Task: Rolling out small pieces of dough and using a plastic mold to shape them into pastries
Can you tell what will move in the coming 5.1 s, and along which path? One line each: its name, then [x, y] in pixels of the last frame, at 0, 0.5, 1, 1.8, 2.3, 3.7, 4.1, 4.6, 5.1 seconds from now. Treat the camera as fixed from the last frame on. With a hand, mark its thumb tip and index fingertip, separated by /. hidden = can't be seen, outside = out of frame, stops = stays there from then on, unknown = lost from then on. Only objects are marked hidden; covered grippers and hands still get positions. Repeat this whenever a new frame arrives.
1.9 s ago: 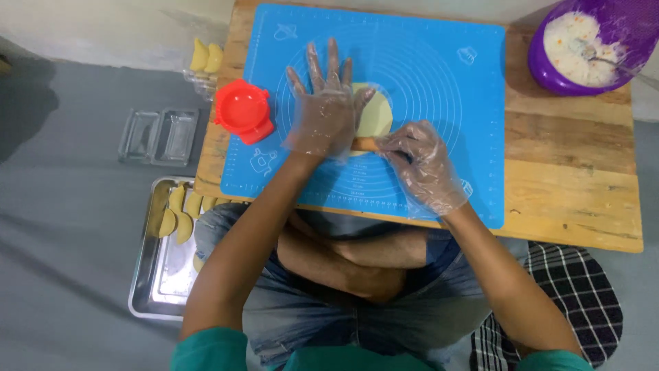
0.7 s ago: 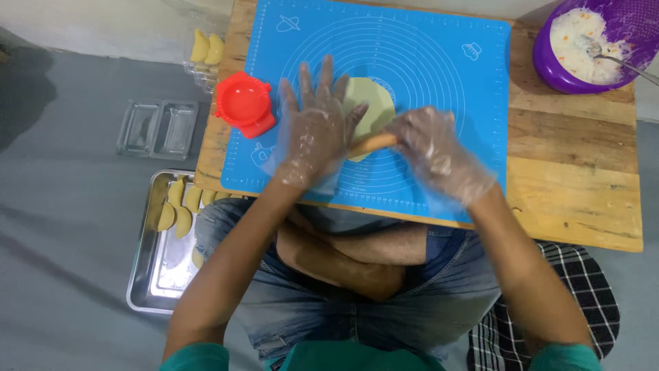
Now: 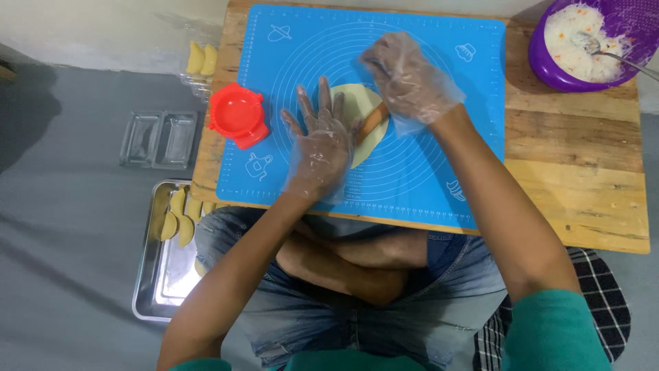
wooden rolling pin: [371, 123] [373, 136] [382, 139] [415, 155] [389, 137] [390, 107] [402, 101] [375, 121] [369, 119]
left hand: [358, 125]/[339, 91] [380, 132]/[343, 98] [400, 152]/[367, 112] [391, 202]/[404, 169] [366, 97]/[356, 72] [374, 51]/[415, 26] [455, 37]/[448, 28] [375, 57]/[369, 34] [368, 79]/[355, 46]
right hand: [365, 63]/[360, 65] [352, 82]/[351, 60] [369, 96]/[359, 69] [435, 151]/[414, 140] [424, 159]/[421, 141] [397, 130]/[409, 124] [418, 129]/[427, 117] [385, 127]/[379, 111] [377, 101]/[388, 79]

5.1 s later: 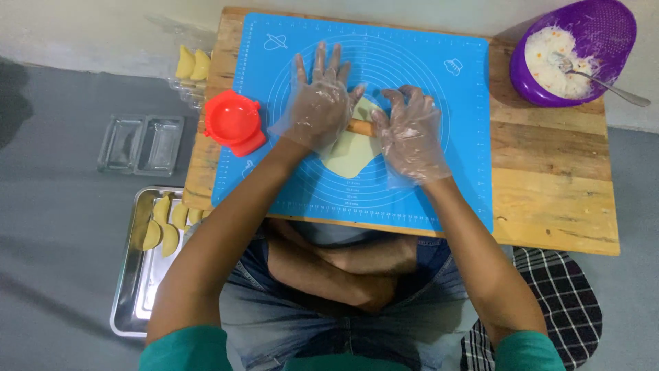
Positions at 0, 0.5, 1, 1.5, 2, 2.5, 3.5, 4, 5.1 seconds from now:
wooden rolling pin: [366, 128] [368, 108] [371, 91] [349, 82] [354, 126] [351, 106] [328, 79] [352, 124] [328, 104]
left hand: [365, 90]/[351, 58] [376, 58]/[366, 36] [356, 17]/[355, 21] [325, 7]/[304, 15] [334, 94]/[313, 80] [325, 62]/[303, 47] [279, 47]/[286, 8] [341, 134]/[341, 127] [357, 186]/[363, 140]
right hand: [376, 111]/[385, 91] [378, 75]/[393, 72] [391, 36]/[405, 49] [380, 93]/[370, 79] [353, 115]/[356, 101] [337, 70]/[349, 55] [349, 83]/[340, 68] [361, 111]/[348, 109] [288, 75]/[265, 53]

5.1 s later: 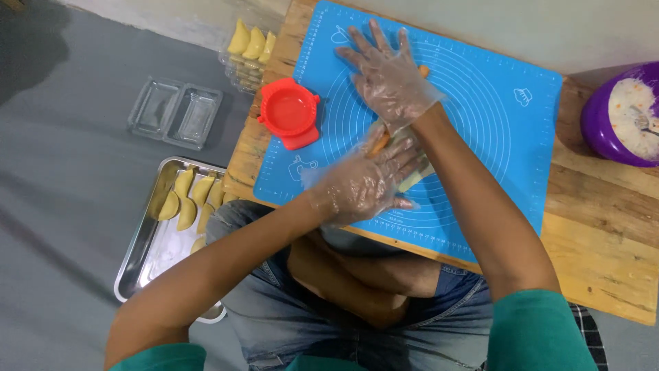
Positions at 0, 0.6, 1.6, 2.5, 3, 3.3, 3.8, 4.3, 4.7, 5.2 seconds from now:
wooden rolling pin: [396, 113] [377, 101] [405, 158] [395, 175] [384, 187] [384, 185] [417, 153] [414, 162] [412, 178] [412, 191]
left hand: [413, 206]/[428, 159] [372, 174]/[374, 127] [453, 54]/[437, 32] [439, 112]/[435, 69] [413, 131]/[414, 89] [417, 106]/[417, 62] [437, 95]/[420, 58] [429, 99]/[415, 57] [423, 120]/[406, 78] [416, 132]/[401, 93]
right hand: [356, 74]/[337, 47] [353, 28]/[335, 22] [439, 176]/[435, 162] [413, 206]/[410, 193] [398, 227]/[394, 212] [424, 225]/[403, 194] [457, 163]/[445, 154] [447, 172]/[442, 166] [452, 194]/[441, 189] [453, 211]/[439, 202]

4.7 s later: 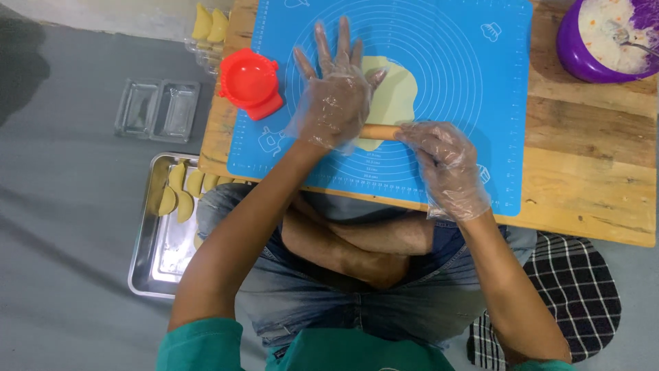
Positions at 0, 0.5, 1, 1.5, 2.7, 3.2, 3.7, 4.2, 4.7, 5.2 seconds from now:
wooden rolling pin: [377, 132] [378, 144] [382, 156] [379, 91] [388, 108] [389, 135] [401, 143] [424, 149] [426, 108] [444, 41]
left hand: [384, 71]/[360, 31] [378, 85]/[357, 47] [341, 81]/[332, 45] [368, 75]/[357, 33] [405, 109]/[376, 60] [430, 146]/[397, 94] [451, 165]/[417, 115] [440, 210]/[439, 177] [331, 135]/[331, 118] [280, 76]/[235, 50]
right hand: [412, 139]/[399, 135] [416, 156]/[398, 147] [414, 163]/[397, 148] [396, 82]/[380, 81] [370, 47]/[369, 20] [387, 81]/[381, 38] [417, 96]/[406, 59] [443, 147]/[425, 129] [455, 111]/[449, 89] [466, 66]/[467, 53]

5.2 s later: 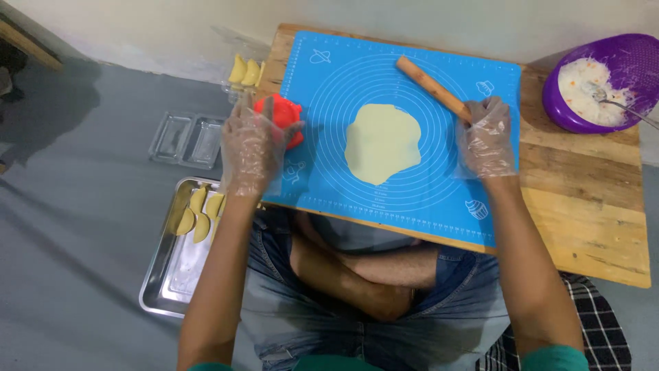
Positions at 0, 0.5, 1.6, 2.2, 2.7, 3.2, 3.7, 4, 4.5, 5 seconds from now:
wooden rolling pin: [445, 97] [461, 93] stops
flat dough sheet: [382, 142] [382, 142] [389, 140] [398, 143] [405, 146] [402, 142] [398, 140] [398, 147] [333, 195] [302, 202]
red plastic pastry mold: [276, 121] [306, 136] [319, 174] stops
left hand: [305, 118]/[269, 96] [330, 146]/[318, 118] [345, 120]/[321, 106] [398, 101]/[388, 97] [389, 108]/[387, 103] [366, 111]/[375, 110] [381, 117]/[379, 111] [377, 130]/[378, 123] [318, 169]/[323, 156] [293, 172]/[296, 170]
right hand: [464, 118]/[464, 107] [441, 122]/[445, 111] [410, 114]/[411, 118] [406, 118]/[410, 104] [408, 118]/[409, 110] [405, 122]/[407, 106] [413, 131]/[415, 106] [418, 143]/[421, 116] [372, 167]/[368, 157] [332, 165]/[327, 153]

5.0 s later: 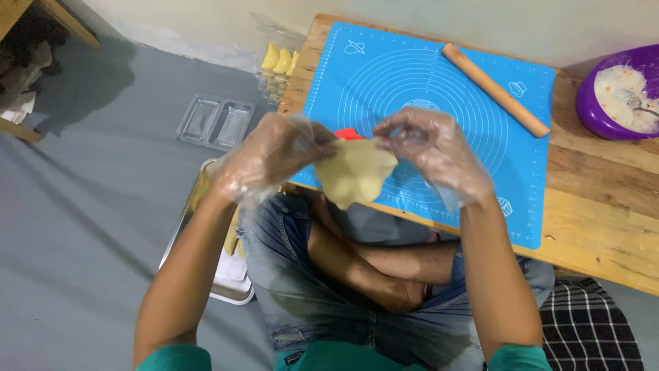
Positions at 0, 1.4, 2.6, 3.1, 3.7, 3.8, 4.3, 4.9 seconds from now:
flat dough sheet: [355, 171] [347, 155] [344, 154] [345, 152] [374, 152] [385, 160] [434, 183] [449, 186]
red plastic pastry mold: [348, 144] [348, 144] [344, 161] [345, 159] [370, 161] [381, 168] [429, 190] [446, 194]
left hand: [336, 150]/[337, 150] [332, 123]/[327, 117] [324, 183]/[330, 186] [320, 188]/[334, 183] [324, 169]/[353, 167] [339, 163]/[366, 162] [397, 168]/[424, 164] [417, 172]/[431, 170]
right hand: [374, 146]/[370, 135] [364, 115]/[370, 111] [360, 172]/[367, 169] [360, 172]/[379, 164] [373, 190]/[397, 176] [381, 199]/[406, 186] [432, 232]/[453, 230] [467, 213]/[469, 219]

